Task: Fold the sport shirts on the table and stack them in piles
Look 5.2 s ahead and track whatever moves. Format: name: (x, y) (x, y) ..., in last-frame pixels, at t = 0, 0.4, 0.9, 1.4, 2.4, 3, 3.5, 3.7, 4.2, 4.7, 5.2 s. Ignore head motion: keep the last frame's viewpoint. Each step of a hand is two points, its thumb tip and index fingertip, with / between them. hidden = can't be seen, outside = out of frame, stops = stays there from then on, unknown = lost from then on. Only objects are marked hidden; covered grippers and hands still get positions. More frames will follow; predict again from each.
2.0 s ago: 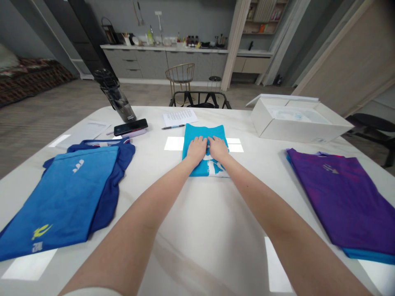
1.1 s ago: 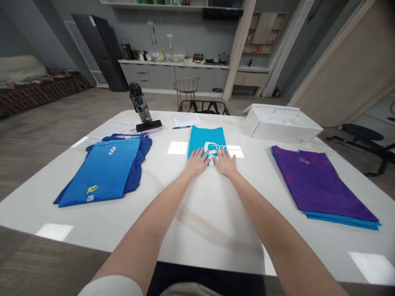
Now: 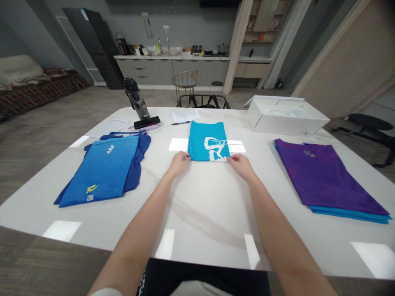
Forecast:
turquoise sport shirt with white graphic: (209, 141) (208, 140) (209, 141) (209, 141) (208, 142) (209, 147) (214, 177) (215, 179) (213, 177) (214, 176) (242, 173)
left hand: (189, 157)/(191, 156) (193, 156)/(191, 158) (185, 158)/(187, 159) (186, 157)/(186, 160) (186, 158)/(185, 161) (185, 163)/(185, 165) (183, 201)/(179, 209) (186, 197)/(179, 201) (199, 154)/(194, 147) (200, 152)/(198, 148) (226, 138)/(226, 133)
right hand: (227, 158)/(229, 160) (225, 156)/(228, 161) (229, 157)/(229, 161) (229, 158)/(230, 162) (229, 158)/(230, 163) (229, 162)/(232, 169) (239, 207)/(251, 217) (239, 198)/(249, 207) (227, 154)/(232, 152) (230, 152)/(232, 149) (280, 151)/(277, 146)

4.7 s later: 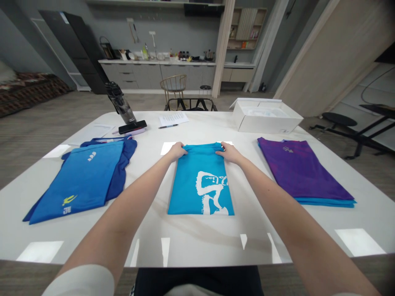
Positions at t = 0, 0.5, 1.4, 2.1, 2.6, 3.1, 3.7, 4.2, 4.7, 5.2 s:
turquoise sport shirt with white graphic: (201, 177) (221, 167) (333, 211) (292, 174) (293, 172) (300, 171) stops
left hand: (187, 154)/(185, 150) (207, 138)/(208, 133) (308, 168)/(302, 166) (270, 146)/(268, 143) (289, 152)/(288, 145) (304, 169)/(299, 161) (316, 187)/(307, 172) (260, 182)/(260, 175) (149, 169)/(154, 166) (89, 166)/(92, 166)
right hand: (216, 152)/(218, 150) (256, 147)/(254, 144) (382, 176)/(373, 171) (305, 146)/(306, 141) (293, 150)/(290, 143) (307, 164)/(300, 157) (310, 178)/(305, 168) (267, 173)/(263, 168) (163, 168)/(162, 169) (115, 173)/(115, 176)

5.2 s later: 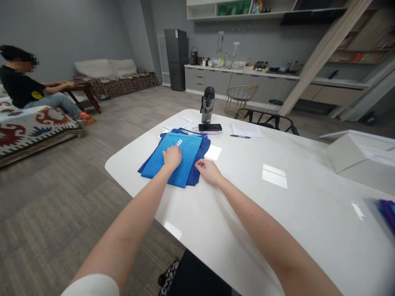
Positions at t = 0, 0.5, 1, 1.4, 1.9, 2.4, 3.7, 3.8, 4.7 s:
blue Yantai Marathon shirt: (173, 158) (193, 157) (277, 192) (273, 201) (278, 208) (278, 211) (260, 202) (262, 202) (253, 198)
left hand: (180, 151)/(179, 151) (225, 165)/(227, 164) (364, 277)/(368, 280) (294, 197)/(279, 183) (312, 198)/(299, 186) (303, 179)/(299, 182) (258, 159)/(257, 158) (256, 158)/(254, 156) (240, 161)/(235, 155)
right hand: (197, 165)/(195, 167) (235, 168)/(232, 168) (321, 208)/(316, 206) (312, 225)/(307, 215) (294, 216)/(295, 219) (318, 192)/(311, 193) (266, 167)/(263, 166) unknown

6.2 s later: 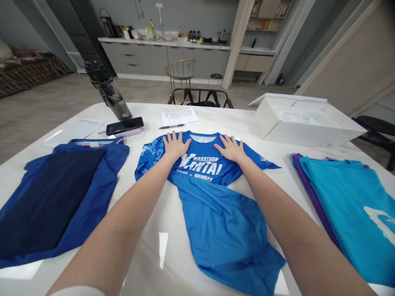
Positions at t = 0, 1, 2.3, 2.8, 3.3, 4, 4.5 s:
blue Yantai Marathon shirt: (211, 193) (215, 193) (216, 187) (217, 182) (219, 179) (220, 189) (216, 234)
left hand: (190, 139)/(180, 132) (188, 176)/(195, 168) (172, 148)/(165, 142) (176, 139)/(168, 133) (183, 143)/(183, 137) (224, 198)/(226, 196) (187, 249)/(192, 258)
right hand: (214, 144)/(220, 136) (264, 184)/(271, 191) unknown

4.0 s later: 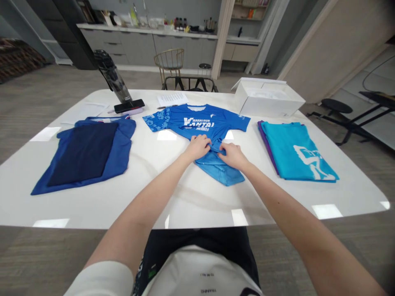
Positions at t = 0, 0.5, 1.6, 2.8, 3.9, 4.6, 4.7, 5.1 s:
blue Yantai Marathon shirt: (206, 141) (201, 150) (202, 164) (202, 161) (201, 160) (201, 161) (202, 161) (200, 163)
left hand: (208, 146)/(210, 147) (186, 164)/(189, 170) (185, 204)/(182, 195) (189, 179)/(186, 164) (197, 143)/(193, 134) (192, 134)/(188, 128) (190, 135)/(185, 129) (185, 121)/(178, 116)
right hand: (218, 154)/(219, 152) (200, 195)/(193, 194) (237, 203)/(240, 199) (223, 177)/(224, 164) (204, 143)/(206, 136) (208, 134)/(211, 128) (213, 134)/(217, 128) (214, 120)/(218, 116)

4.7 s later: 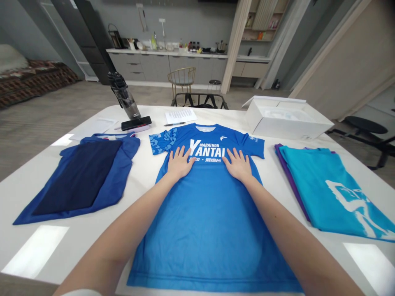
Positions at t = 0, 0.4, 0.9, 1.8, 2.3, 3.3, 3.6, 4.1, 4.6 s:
blue Yantai Marathon shirt: (209, 189) (205, 191) (207, 191) (209, 188) (214, 185) (208, 178) (202, 183) (202, 181) (197, 183)
left hand: (196, 158)/(191, 149) (191, 141)/(185, 135) (171, 135)/(156, 135) (218, 135)/(214, 131) (226, 126)/(227, 125) (210, 117)/(214, 124) (208, 131)/(205, 135) (197, 126)/(197, 128) (194, 135)/(195, 131)
right hand: (222, 157)/(227, 150) (224, 141)/(229, 136) (243, 137)/(256, 139) (246, 139)/(260, 139) (264, 136)/(260, 138) (213, 113)/(212, 116) (222, 129)/(217, 126) (220, 120)/(219, 121) (212, 127)/(212, 125)

